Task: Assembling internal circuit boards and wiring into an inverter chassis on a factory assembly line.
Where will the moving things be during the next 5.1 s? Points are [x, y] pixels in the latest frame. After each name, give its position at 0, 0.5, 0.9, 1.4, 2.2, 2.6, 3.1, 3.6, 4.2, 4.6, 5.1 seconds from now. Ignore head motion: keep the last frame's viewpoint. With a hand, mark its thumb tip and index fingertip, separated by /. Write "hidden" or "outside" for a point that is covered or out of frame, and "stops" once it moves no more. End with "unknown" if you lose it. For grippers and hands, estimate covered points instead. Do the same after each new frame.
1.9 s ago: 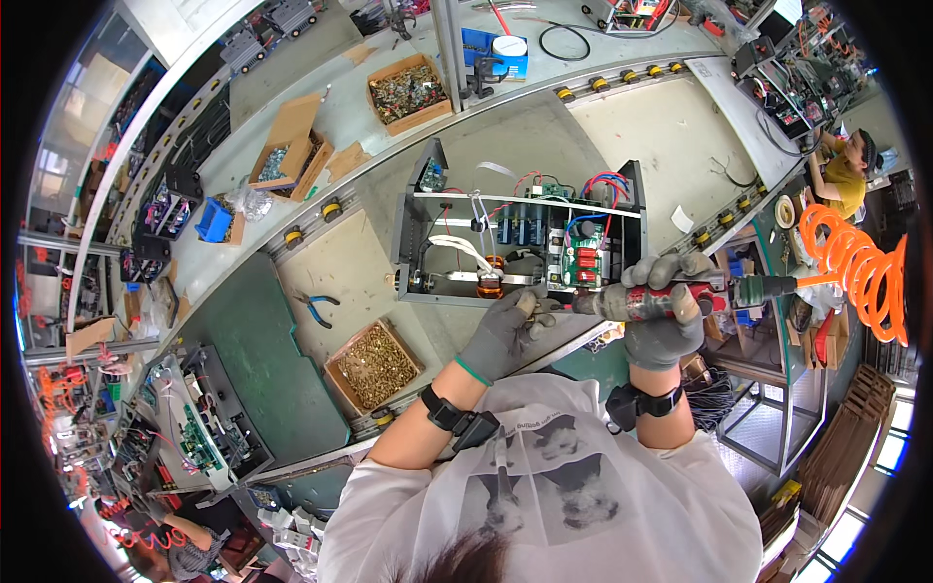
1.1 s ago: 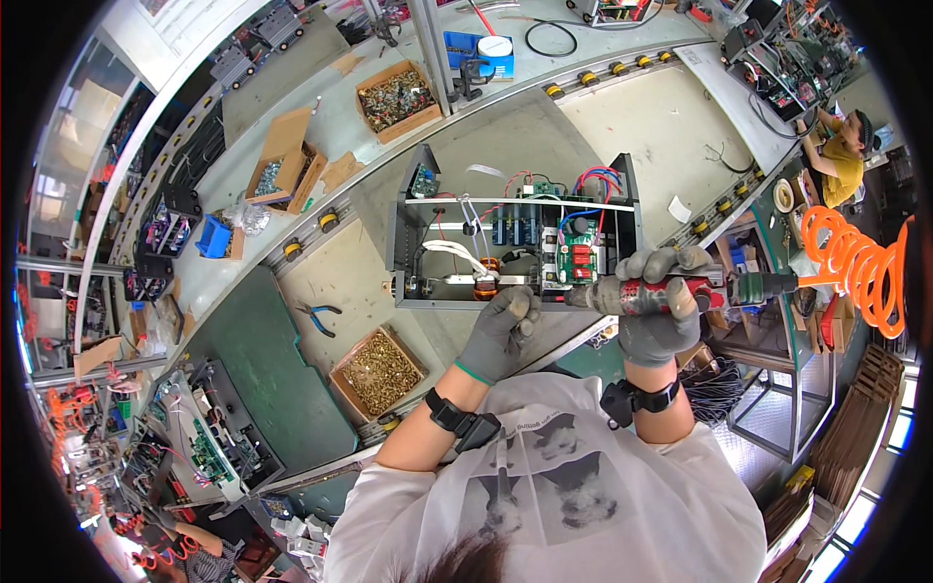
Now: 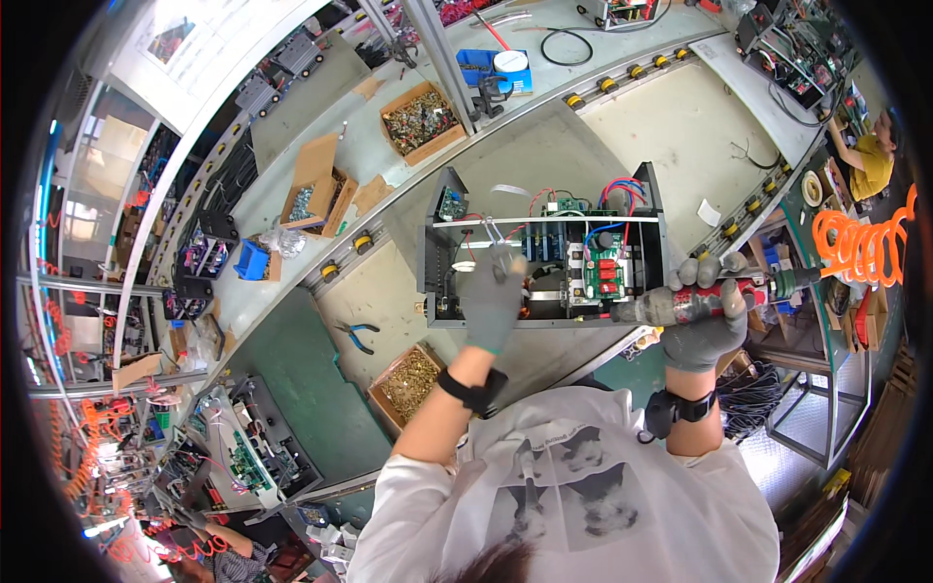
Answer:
red pneumatic screwdriver with orange coiled hose: [700, 300] [702, 303] [657, 294] [644, 288] stops
gray wire with ring terminal: [494, 235] [528, 291] [551, 332] [539, 311] [549, 306] [549, 306] [546, 324] hidden hidden hidden hidden
left hand: [523, 261]/[513, 257] [529, 283]/[538, 275] [526, 316]/[532, 312] [512, 315]/[519, 303] [512, 374]/[524, 352] [513, 370]/[524, 355] [537, 321]/[546, 318] [530, 292]/[526, 291] [541, 295]/[540, 286] [542, 290]/[541, 282] [529, 304]/[540, 293]
right hand: [730, 289]/[728, 260] [718, 291]/[718, 267] [668, 273]/[656, 261] [650, 286]/[636, 266] [657, 282]/[643, 262] [655, 285]/[644, 267] [652, 287]/[640, 267] stops

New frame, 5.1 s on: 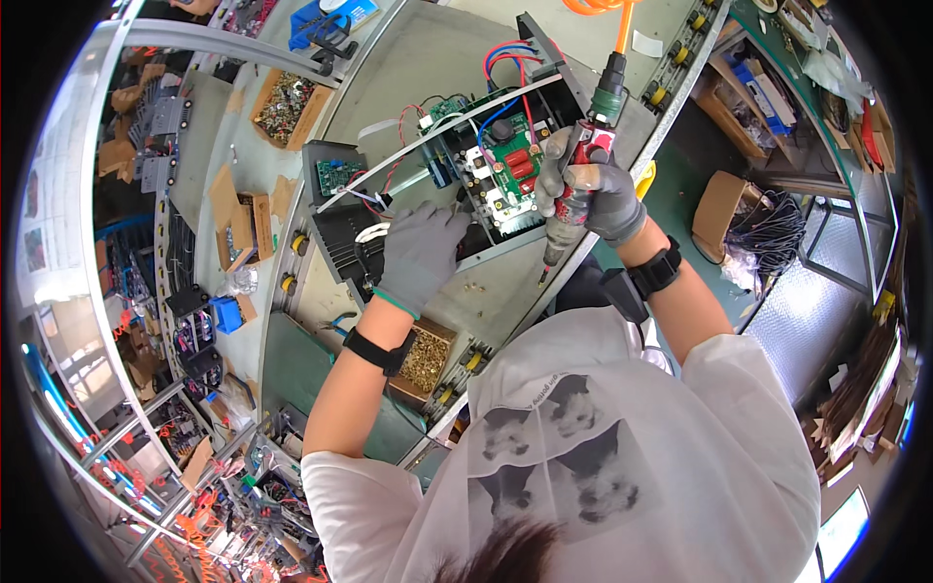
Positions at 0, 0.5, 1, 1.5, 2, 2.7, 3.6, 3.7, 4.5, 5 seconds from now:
red pneumatic screwdriver with orange coiled hose: [580, 178] [585, 179] [587, 175] [565, 151] [559, 172] [522, 191] [510, 194] [508, 194] [504, 180] [541, 209]
left hand: [459, 238]/[466, 220] [464, 228]/[462, 224] [479, 214]/[472, 215] [482, 216]/[479, 212] [489, 209]/[485, 207] [477, 219]/[479, 214] [492, 211]/[495, 209] [492, 211]/[495, 209] [497, 207]/[501, 199] [483, 204]/[480, 193]
right hand: [575, 178]/[558, 155] [577, 183]/[558, 154] [582, 175]/[563, 150] [527, 169]/[529, 128] [514, 191]/[516, 152] [479, 198]/[478, 165] [470, 198]/[466, 165] [469, 199]/[465, 166] [470, 189]/[468, 154] [506, 208]/[493, 159]

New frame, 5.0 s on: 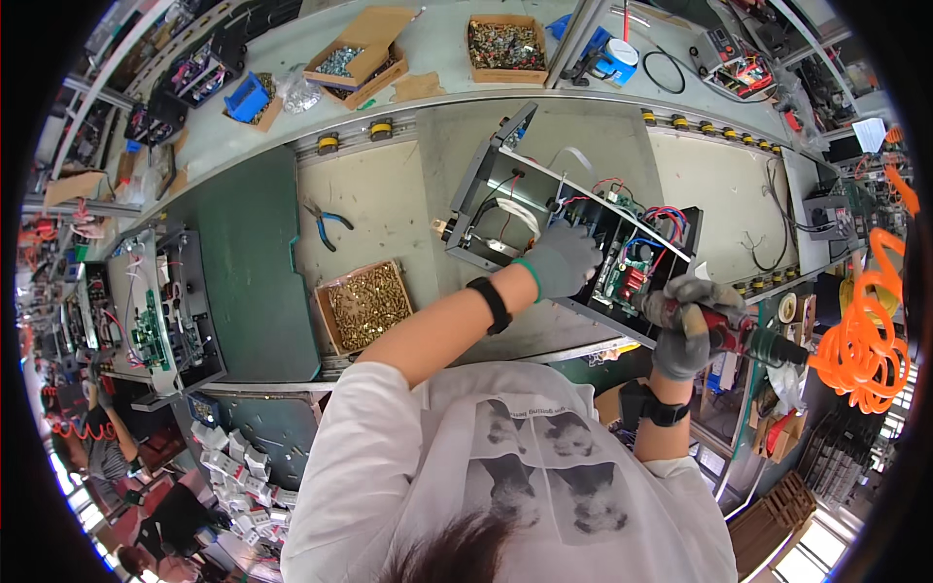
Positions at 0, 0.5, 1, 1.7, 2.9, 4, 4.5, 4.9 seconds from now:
red pneumatic screwdriver with orange coiled hose: [711, 326] [695, 355] [691, 359] [702, 364] [694, 344] [687, 337] [682, 346] [671, 347]
left hand: [586, 271]/[587, 262] [471, 334]/[479, 321] [531, 334]/[538, 326] [565, 335]/[558, 320] [582, 241]/[589, 239] [573, 230]/[564, 223] [568, 234]/[573, 235] [567, 240]/[571, 234]
right hand: [689, 309]/[717, 290] [699, 348]/[715, 322] [714, 358]/[735, 327] [722, 374]/[742, 342] [699, 340]/[708, 322] [695, 336]/[697, 317] [699, 337]/[694, 315] [683, 333]/[677, 320]

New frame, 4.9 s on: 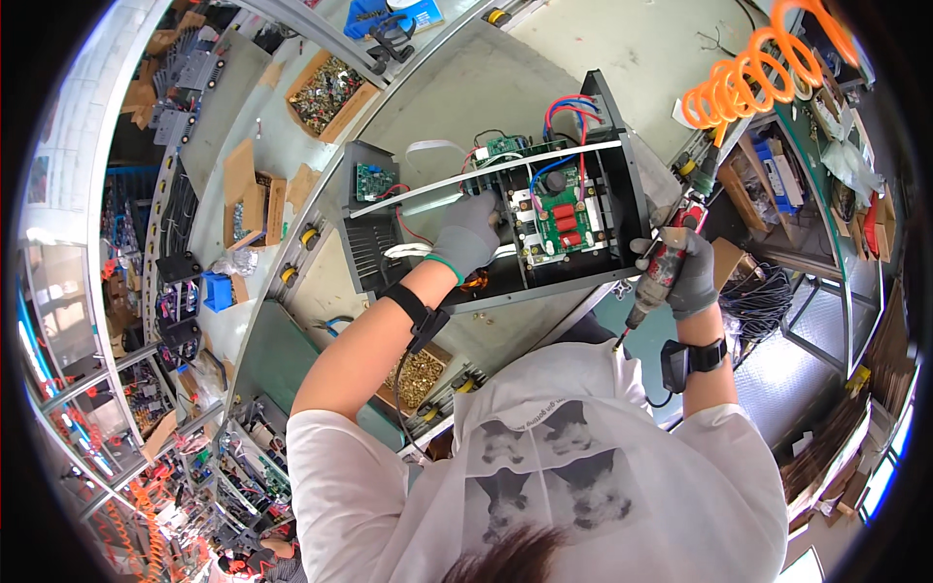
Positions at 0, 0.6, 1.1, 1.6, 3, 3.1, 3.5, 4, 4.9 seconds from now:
red pneumatic screwdriver with orange coiled hose: [668, 255] [673, 247] [603, 118] [570, 129] [495, 175] [498, 172] [497, 171] [476, 178] [524, 145]
right hand: [670, 231]/[659, 215] [675, 223]/[666, 206] [566, 120]/[575, 93] [529, 145]/[540, 119] [466, 199]/[470, 168] [465, 201]/[476, 178] [471, 199]/[474, 170] [459, 205]/[458, 171] [483, 186]/[484, 141]

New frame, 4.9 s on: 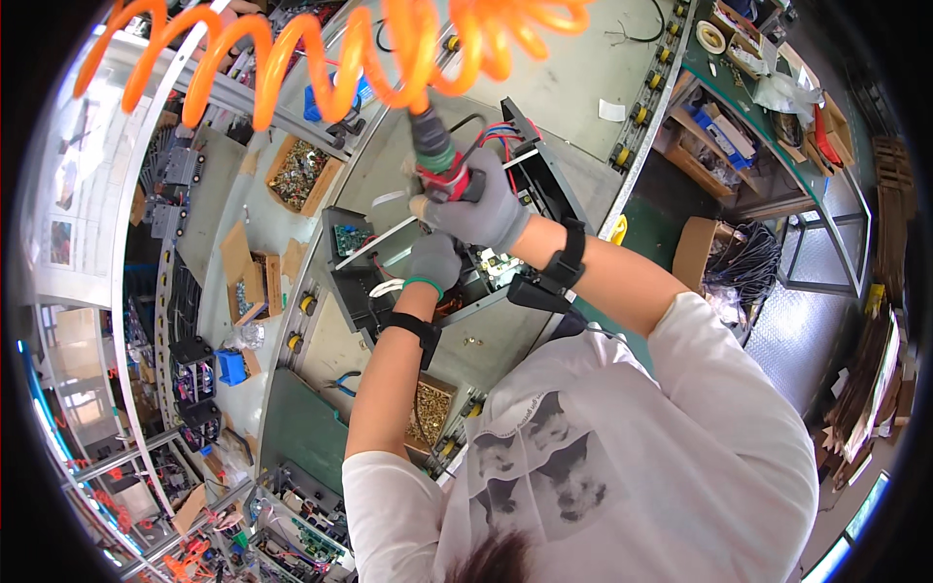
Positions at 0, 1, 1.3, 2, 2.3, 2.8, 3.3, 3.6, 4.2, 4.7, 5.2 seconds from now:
red pneumatic screwdriver with orange coiled hose: [443, 172] [586, 217] [588, 221] [587, 233] [584, 224] [607, 209] [531, 105] [530, 102] [583, 129] [611, 234] [584, 322]
inverter chassis with circuit boards: [455, 238] [455, 238] [455, 238] [455, 238] [455, 238] [455, 238] [467, 250] [467, 257] [431, 198] [441, 198] [429, 196]
left hand: [450, 250]/[449, 238] [455, 266]/[450, 250] [489, 315]/[471, 278] [486, 354]/[479, 334] [481, 345]/[478, 334] [421, 425]/[392, 425] [360, 290]/[338, 283] [350, 290]/[349, 288] [382, 316]/[360, 299] [392, 311]/[360, 296] [390, 310]/[371, 308]
right hand: [421, 211]/[413, 177] [578, 220]/[569, 196] [583, 224]/[571, 198] [588, 220]/[578, 198] [585, 205]/[575, 186] [593, 191]/[587, 178] [522, 129]/[542, 122] [523, 134]/[536, 122] [554, 137]/[564, 121] [588, 239]/[596, 228] [602, 339]/[594, 317]

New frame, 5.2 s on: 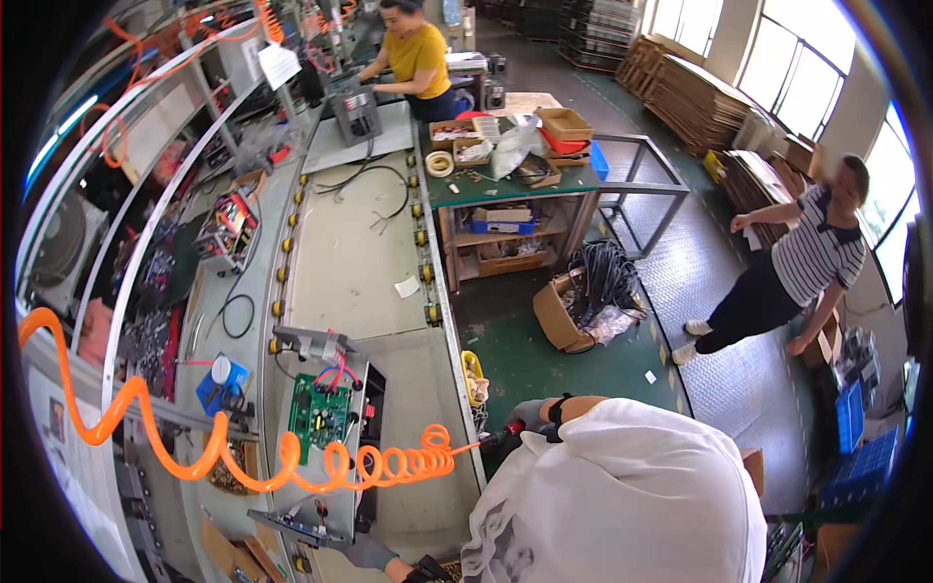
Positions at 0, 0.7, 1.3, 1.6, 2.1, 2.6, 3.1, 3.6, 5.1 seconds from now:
red pneumatic screwdriver with orange coiled hose: [503, 439] [507, 431] [524, 424] [525, 422] stops
left hand: [361, 534]/[347, 541] [339, 526]/[342, 535] [351, 532]/[333, 538] stops
right hand: [525, 437]/[507, 429] [528, 438]/[516, 431] [529, 446]/[524, 429] stops

